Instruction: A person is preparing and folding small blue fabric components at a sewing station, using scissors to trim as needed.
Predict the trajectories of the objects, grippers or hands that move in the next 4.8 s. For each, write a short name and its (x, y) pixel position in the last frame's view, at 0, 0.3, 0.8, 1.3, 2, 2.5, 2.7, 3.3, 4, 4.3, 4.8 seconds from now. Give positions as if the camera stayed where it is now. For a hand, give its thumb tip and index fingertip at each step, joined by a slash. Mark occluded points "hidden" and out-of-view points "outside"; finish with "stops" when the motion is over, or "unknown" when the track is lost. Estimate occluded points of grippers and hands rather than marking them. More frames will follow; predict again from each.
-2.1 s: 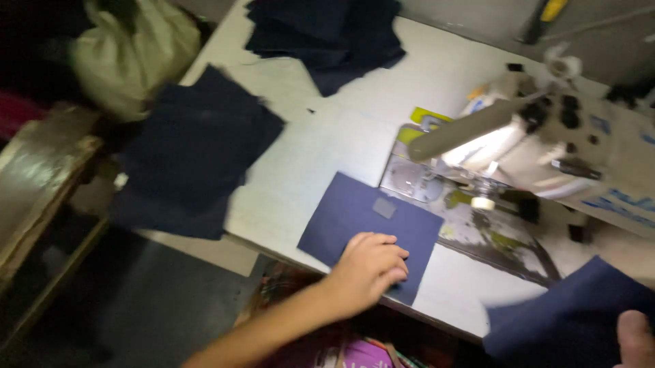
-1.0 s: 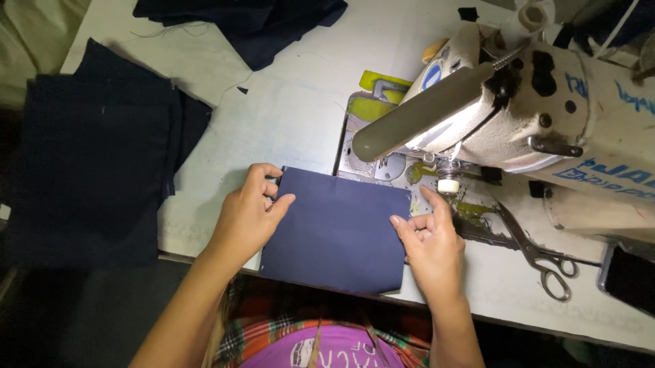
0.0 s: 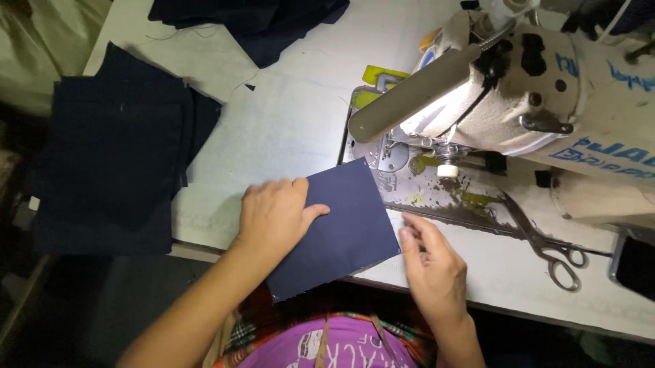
plain navy fabric rectangle: (322, 227) (317, 227) (303, 227) (304, 223) (308, 200) (307, 202) (307, 202) (316, 189) (316, 189) (316, 193) (317, 185)
left hand: (327, 208)/(296, 203) (348, 189)/(341, 158) (355, 189)/(359, 183) (357, 189)/(360, 183) (348, 243)/(345, 232) (337, 242)/(331, 244) (358, 224)/(356, 211) (371, 220)/(377, 176) (372, 220)/(378, 176) (371, 226)/(379, 180) (372, 216)/(380, 171)
right hand: (405, 237)/(407, 217) (379, 250)/(386, 225) (363, 255)/(361, 241) (370, 236)/(365, 225) (373, 244)/(369, 237) (387, 237)/(372, 236) (392, 238)/(372, 241) (414, 178)/(385, 170) (399, 161)/(403, 162) (418, 161)/(409, 163) (461, 165)/(460, 168)

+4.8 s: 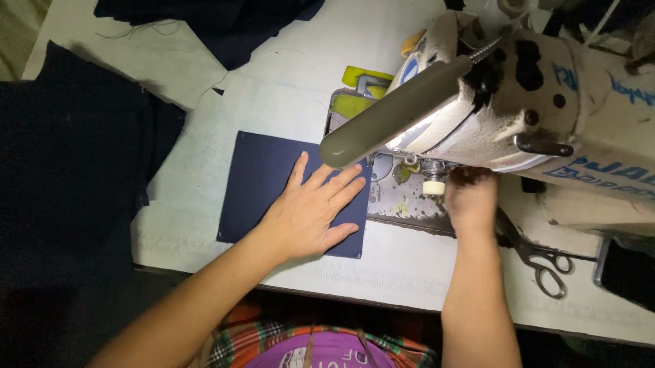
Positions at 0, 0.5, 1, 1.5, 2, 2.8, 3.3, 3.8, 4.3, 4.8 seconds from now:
plain navy fabric rectangle: (297, 195) (305, 149) (309, 119) (309, 103) (308, 101) (313, 219) (314, 190) (319, 184) stops
left hand: (356, 227)/(364, 179) (362, 196)/(361, 149) (365, 169)/(366, 128) (357, 116)/(363, 114) (353, 109)/(361, 106) (355, 226)/(366, 195) (341, 222)/(357, 211) (299, 189)/(295, 182) (344, 221)/(365, 205) (348, 263)/(346, 243)
right hand: (448, 169)/(447, 171) (450, 172)/(443, 187) (431, 165)/(434, 166) (437, 170)/(440, 168) (433, 163)/(437, 163) (436, 209)/(423, 210) (434, 207)/(421, 211) (424, 220)/(408, 222) (386, 254)/(365, 250) (385, 255)/(372, 252)

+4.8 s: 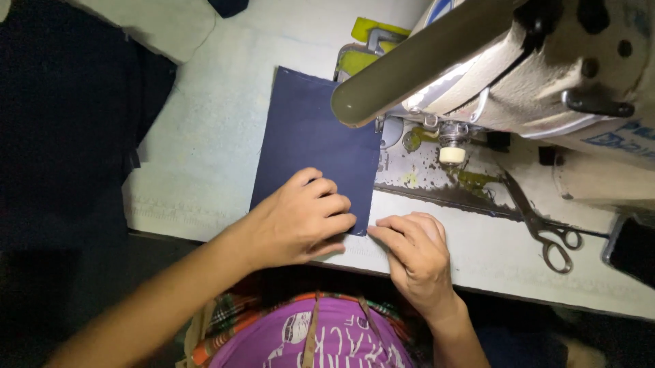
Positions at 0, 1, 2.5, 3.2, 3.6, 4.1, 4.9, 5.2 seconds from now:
plain navy fabric rectangle: (317, 152) (320, 152) (318, 160) (316, 154) (324, 121) (325, 102) (332, 49) (332, 46)
left hand: (347, 243)/(345, 222) (333, 229)/(333, 237) (352, 252)/(348, 243) (345, 196)/(359, 183) (352, 166)/(371, 149) (346, 174)/(353, 173) (343, 106)/(352, 112) (322, 75)/(345, 78)
right hand: (386, 235)/(372, 232) (381, 237)/(367, 238) (384, 237)/(364, 234) (374, 240)/(354, 234) (388, 206)/(362, 202) (390, 185)/(367, 181) stops

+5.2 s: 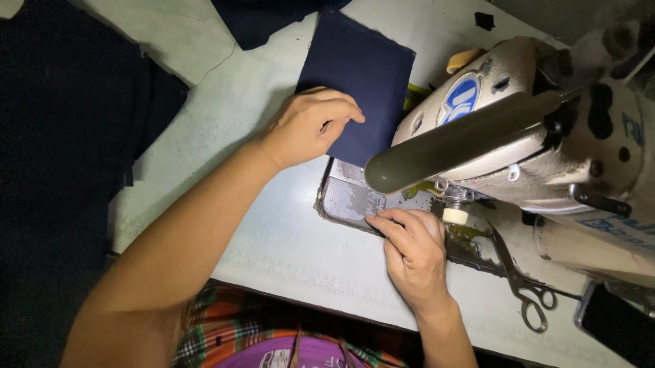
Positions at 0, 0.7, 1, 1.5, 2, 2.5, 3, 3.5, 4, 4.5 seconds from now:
plain navy fabric rectangle: (353, 90) (351, 95) (299, 188) (309, 211) (310, 192) (311, 189) (319, 156) (324, 158) (326, 155) (327, 153)
left hand: (339, 115)/(361, 120) (359, 146)/(375, 125) (348, 196)/(336, 158) (358, 225)/(379, 188) (344, 221)/(370, 212) (312, 235)/(355, 254) (344, 219)/(351, 206) (302, 187)/(310, 180) (363, 214)/(357, 206) (367, 210)/(359, 209)
right hand: (393, 231)/(370, 219) (391, 231)/(370, 221) (416, 226)/(393, 217) (426, 231)/(410, 221) (425, 244)/(405, 234) (386, 271)/(366, 258) (404, 230)/(382, 224) (419, 231)/(398, 226) (405, 234)/(382, 228) (411, 230)/(391, 224)

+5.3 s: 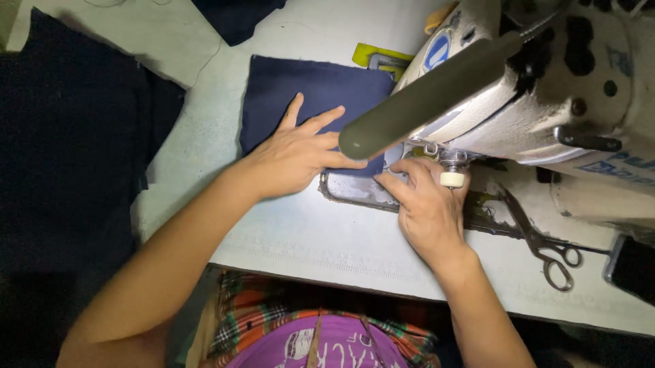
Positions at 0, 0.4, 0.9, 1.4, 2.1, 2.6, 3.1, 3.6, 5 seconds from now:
plain navy fabric rectangle: (316, 116) (318, 89) (301, 107) (299, 195) (307, 240) (308, 248) hidden hidden (333, 217)
metal scissors: (533, 239) (533, 239) (521, 239) (433, 219) (478, 215) (494, 229) stops
larger navy fabric panel: (63, 174) (63, 174) (63, 174) (63, 174) (63, 174) (60, 174) (279, 221) (319, 257) (325, 242)
left hand: (327, 159)/(358, 165) (339, 134)/(357, 136) (341, 134)/(340, 98) (301, 159)/(294, 133) (192, 178)/(181, 188) (89, 175)/(91, 167) (303, 257)/(317, 232) outside/(381, 292) (263, 167)/(248, 138)
right hand: (407, 182)/(378, 181) (436, 201)/(410, 182) (502, 229)/(507, 210) (387, 200)/(402, 199) (440, 190)/(451, 190) (366, 269)/(381, 266) unknown

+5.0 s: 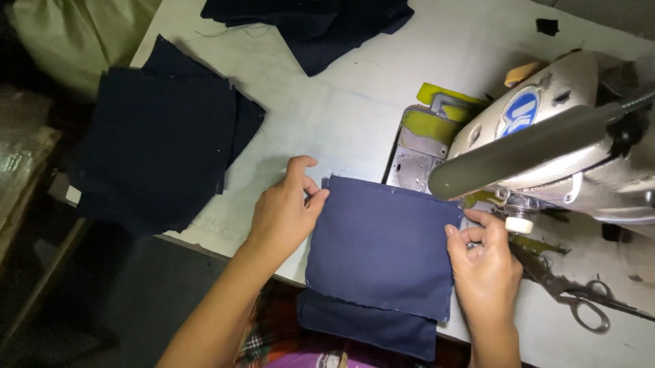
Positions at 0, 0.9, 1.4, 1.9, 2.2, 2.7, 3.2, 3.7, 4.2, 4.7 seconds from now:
plain navy fabric rectangle: (385, 249) (381, 247) (381, 250) (383, 253) (389, 260) (330, 253) (330, 253) (333, 239) (342, 219) (350, 230)
metal scissors: (556, 285) (556, 285) (556, 285) (556, 285) (560, 289) (548, 296) (497, 315) (496, 315) (555, 292) (499, 301)
larger navy fabric panel: (377, 274) (377, 274) (372, 270) (192, 177) stops
left hand: (324, 193)/(314, 165) (306, 276)/(312, 235) (313, 303)/(290, 302) unknown
right hand: (452, 232)/(469, 216) (441, 290)/(482, 237) (435, 260)/(462, 219) (455, 278)/(486, 242) (589, 307)/(601, 286) (546, 331)/(572, 323) outside/(486, 337) (493, 360)/(479, 352) (539, 329)/(555, 340) (490, 336)/(495, 333)

